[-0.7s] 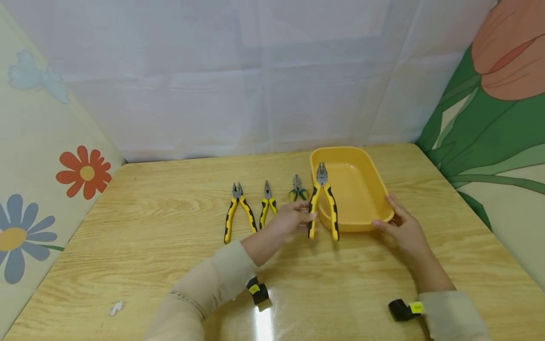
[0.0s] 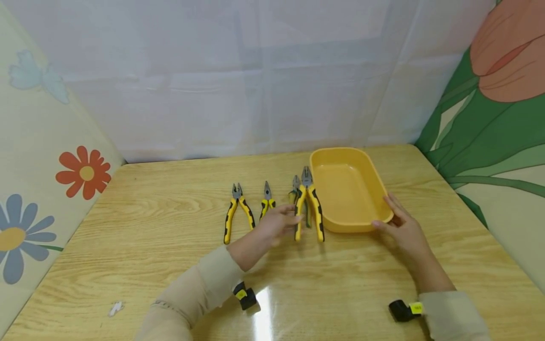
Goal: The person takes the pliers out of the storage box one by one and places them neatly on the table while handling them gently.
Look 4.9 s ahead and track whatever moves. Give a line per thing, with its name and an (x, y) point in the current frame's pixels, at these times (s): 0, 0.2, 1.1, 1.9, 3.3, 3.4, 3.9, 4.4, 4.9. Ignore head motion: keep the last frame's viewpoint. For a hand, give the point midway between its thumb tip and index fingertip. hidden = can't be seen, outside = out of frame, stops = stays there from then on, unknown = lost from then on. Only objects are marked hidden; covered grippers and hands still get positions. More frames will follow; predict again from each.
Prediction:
large yellow and black combination pliers: (307, 189) (306, 189) (289, 192) (279, 194) (259, 196) (258, 196) (252, 195) (246, 194) (236, 196)
left hand: (302, 212) (299, 213) (283, 214) (272, 215) (252, 218) (252, 218) (246, 218) (239, 217) (230, 219)

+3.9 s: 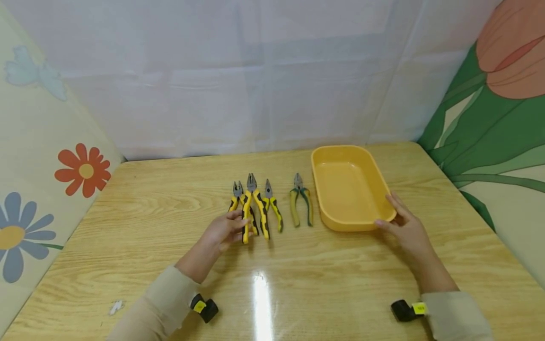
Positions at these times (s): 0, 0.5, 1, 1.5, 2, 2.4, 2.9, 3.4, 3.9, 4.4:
large yellow and black combination pliers: (253, 194) (247, 193) (237, 195) (228, 197) (223, 199) (217, 200) (211, 201) (206, 204) stops
left hand: (247, 217) (240, 216) (230, 218) (222, 220) (216, 220) (211, 222) (205, 223) (201, 225) stops

